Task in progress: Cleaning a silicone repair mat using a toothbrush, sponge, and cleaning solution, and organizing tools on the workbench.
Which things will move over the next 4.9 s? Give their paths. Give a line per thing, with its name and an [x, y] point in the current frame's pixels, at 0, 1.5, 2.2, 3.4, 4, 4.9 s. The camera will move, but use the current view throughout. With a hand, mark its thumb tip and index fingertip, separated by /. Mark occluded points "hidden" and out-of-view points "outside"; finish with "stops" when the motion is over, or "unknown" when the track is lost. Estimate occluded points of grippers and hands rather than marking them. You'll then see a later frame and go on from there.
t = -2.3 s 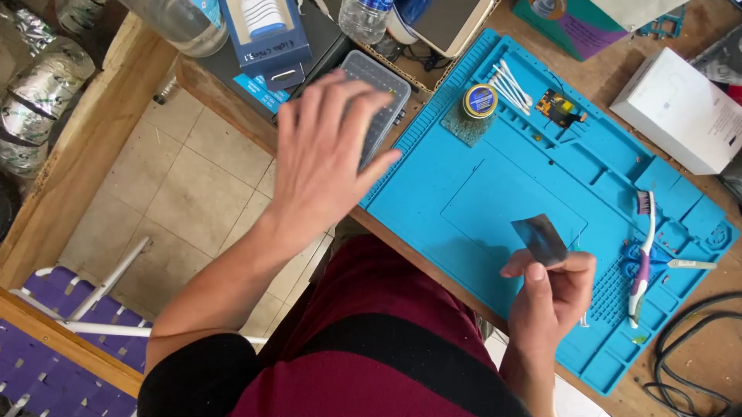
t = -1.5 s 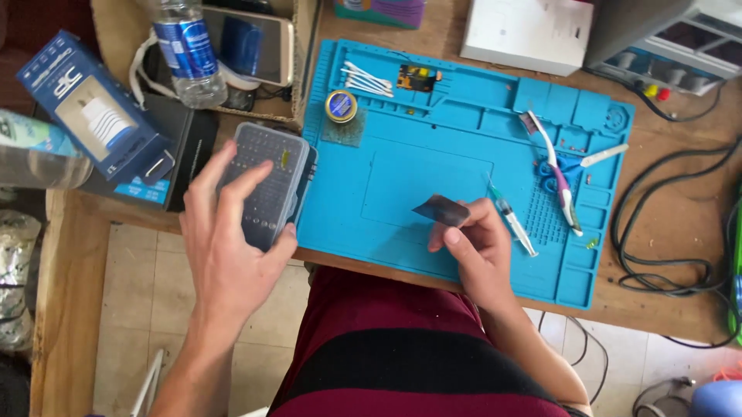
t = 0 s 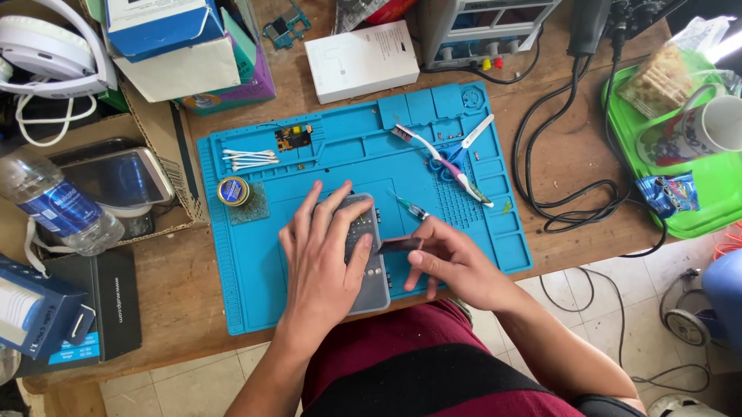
screwdriver kit case with clear lids: [359, 255] [326, 248] [323, 249] [320, 251] [350, 244] [351, 245]
thin metal pry card: [400, 244] [429, 220] [374, 292] [376, 286] hidden hidden
left hand: [363, 235]/[371, 205] [238, 249]/[274, 249] [239, 252]/[267, 247] [269, 262]/[301, 236] [371, 248]/[379, 235] [372, 248]/[372, 210]
right hand: [410, 256]/[413, 257] [447, 230]/[456, 227] [375, 275]/[375, 276] [377, 306]/[375, 291] [400, 309]/[381, 293] [393, 296]/[379, 262]

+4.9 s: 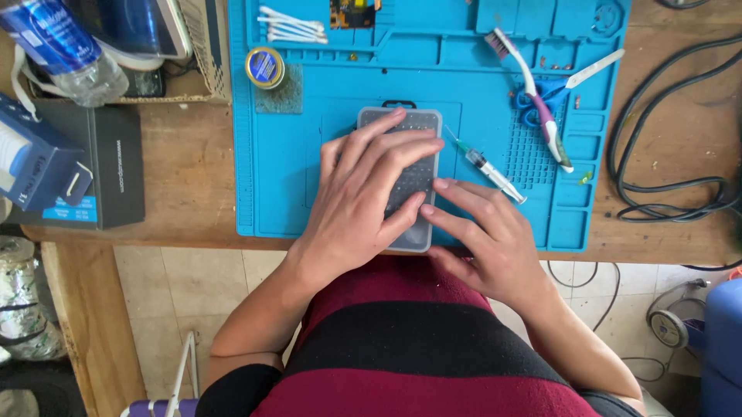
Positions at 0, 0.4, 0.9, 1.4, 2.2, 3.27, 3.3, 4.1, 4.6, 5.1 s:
screwdriver kit case with clear lids: [398, 180] [397, 182] [396, 180] [397, 180] [396, 180] [388, 191] [388, 191] [394, 180] [357, 167] [361, 162]
small gold tin with blue label: [265, 67] [265, 67] [265, 67] [265, 67] [265, 67] [364, 183] [385, 201] [508, 226] [460, 234] [446, 242]
left hand: [422, 191]/[439, 145] [414, 187]/[434, 132] [415, 186]/[442, 149] [417, 199]/[435, 139] [420, 225]/[401, 164] [361, 202]/[353, 130] [379, 221]/[376, 149] [429, 236]/[434, 161] [296, 199]/[323, 120] [280, 179]/[321, 110]
right hand: [428, 250]/[424, 208] [424, 244]/[424, 206] [425, 240]/[428, 207] [429, 232]/[427, 208] [435, 232]/[441, 208] [435, 246]/[454, 216] [432, 253]/[458, 214] [505, 232]/[504, 196] [429, 234]/[432, 209] [409, 246]/[409, 208]

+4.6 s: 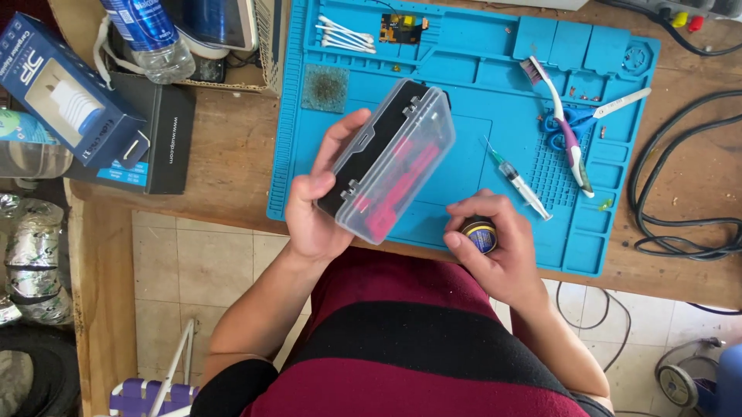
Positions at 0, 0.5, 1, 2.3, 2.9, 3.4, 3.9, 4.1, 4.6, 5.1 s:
screwdriver kit case with clear lids: [388, 161] [392, 159] [403, 160] [439, 191] [443, 191] [422, 152] [309, 161] [254, 170] [199, 161] [207, 151]
small gold tin with blue label: [478, 236] [463, 243] [440, 258] [459, 253] [454, 230] [448, 207] [378, 208] [359, 206] [341, 190] [323, 170]
left hand: [329, 183]/[363, 116] [317, 163]/[361, 108] [316, 156]/[378, 133] [357, 197]/[406, 135] [402, 242]/[399, 145] [434, 237]/[396, 170] [326, 226]/[296, 192] [284, 227]/[250, 201] [236, 212]/[204, 198] [248, 203]/[202, 186]
right hand: [447, 234]/[453, 210] [427, 244]/[431, 207] [407, 266]/[400, 225] [453, 235]/[444, 217] [463, 216]/[454, 193] [446, 185]/[446, 178] [349, 213]/[365, 166] [336, 216]/[351, 179] [357, 211]/[331, 177] [326, 191]/[330, 171]

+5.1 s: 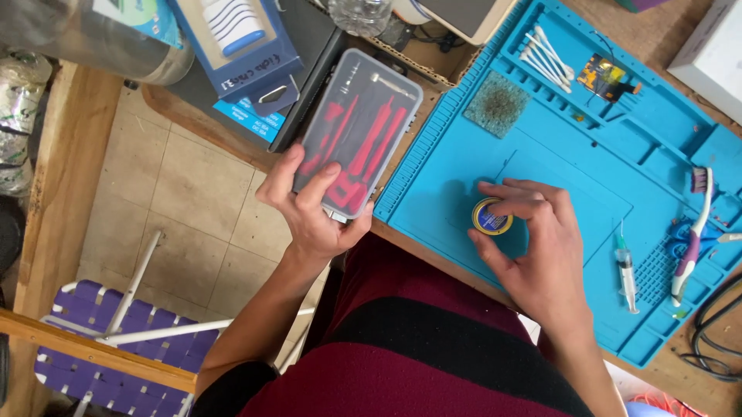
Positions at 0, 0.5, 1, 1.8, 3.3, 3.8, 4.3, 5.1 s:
small gold tin with blue label: [493, 215] [509, 239] [565, 295] [590, 281] [409, 137] [352, 103] [366, 87] [366, 87]
purple and white toothbrush: [696, 234] [696, 234] [696, 234] [696, 234] [671, 235] [647, 233] [629, 234] [629, 234]
syringe with green needle hub: [626, 275] [626, 275] [626, 275] [626, 275] [626, 275] [626, 275] [589, 250] [356, 151]
left hand: [368, 201]/[332, 169] [462, 265]/[468, 256] [567, 253]/[599, 215] [612, 326]/[629, 263] [460, 159]/[441, 117] [364, 129]/[375, 87] [323, 160]/[304, 134] [353, 191]/[340, 178]
right hand: [469, 228]/[495, 216] [492, 251]/[513, 232] [548, 297]/[553, 282] [665, 301]/[576, 233] [660, 261]/[686, 263] [616, 268]/[651, 271] [590, 249]/[599, 251] [365, 168]/[371, 162]

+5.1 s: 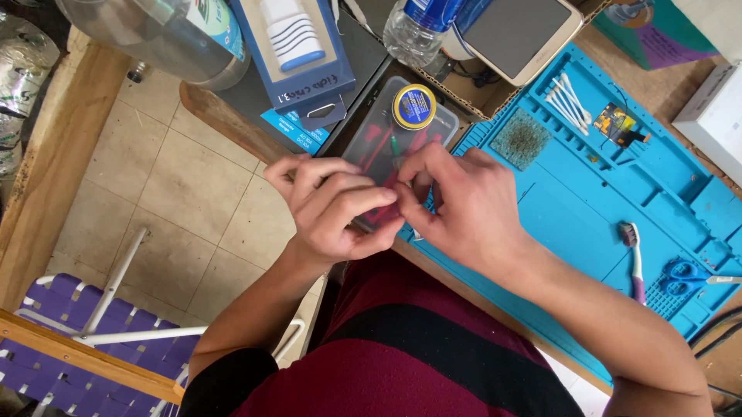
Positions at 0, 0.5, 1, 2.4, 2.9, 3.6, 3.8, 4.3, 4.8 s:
small gold tin with blue label: [414, 107] [414, 106] [410, 114] [406, 150] stops
purple and white toothbrush: [638, 278] [638, 278] [638, 278] [632, 281] [564, 244] [582, 250] [581, 249] [544, 257] [594, 236]
syringe with green needle hub: [398, 168] [377, 169] [366, 144] [390, 145] stops
left hand: [401, 207]/[387, 193] [383, 200]/[374, 193] [354, 168]/[354, 170] [575, 285]/[575, 210] [532, 253]/[520, 194] [551, 246]/[546, 193] [541, 258]/[531, 193] [481, 297]/[514, 217] [485, 301]/[511, 224]
right hand: [404, 185]/[413, 181] [425, 150]/[436, 108] [402, 142]/[426, 112] [639, 296]/[662, 300] [578, 265]/[583, 251] [597, 274]/[599, 261] [598, 270]/[597, 256] [563, 281]/[558, 269] [605, 257]/[611, 243]

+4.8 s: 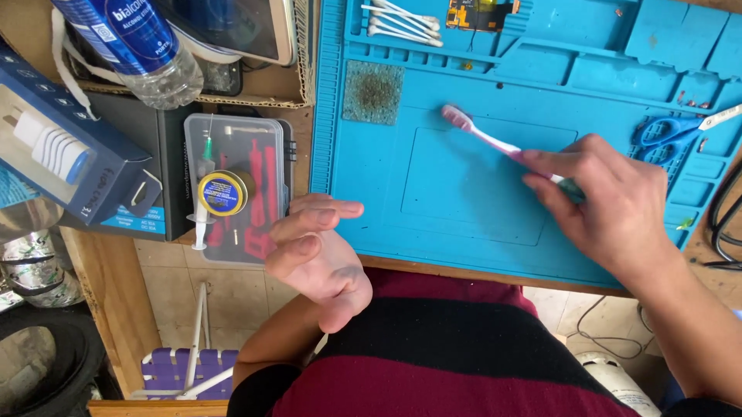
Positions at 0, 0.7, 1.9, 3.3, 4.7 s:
purple and white toothbrush: [512, 152] [562, 164] [437, 169] [425, 231] outside
dirty blue-green square sponge: [372, 93] [372, 93] [227, 353] [246, 341] [525, 231]
left hand: [328, 329]/[315, 242] [380, 129]/[408, 84] [181, 354]/[145, 340] [202, 343]/[176, 333] [493, 214]/[510, 205]
right hand: [529, 174]/[527, 155] [594, 176]/[577, 146] [497, 184]/[464, 154] [465, 237]/[448, 225] outside

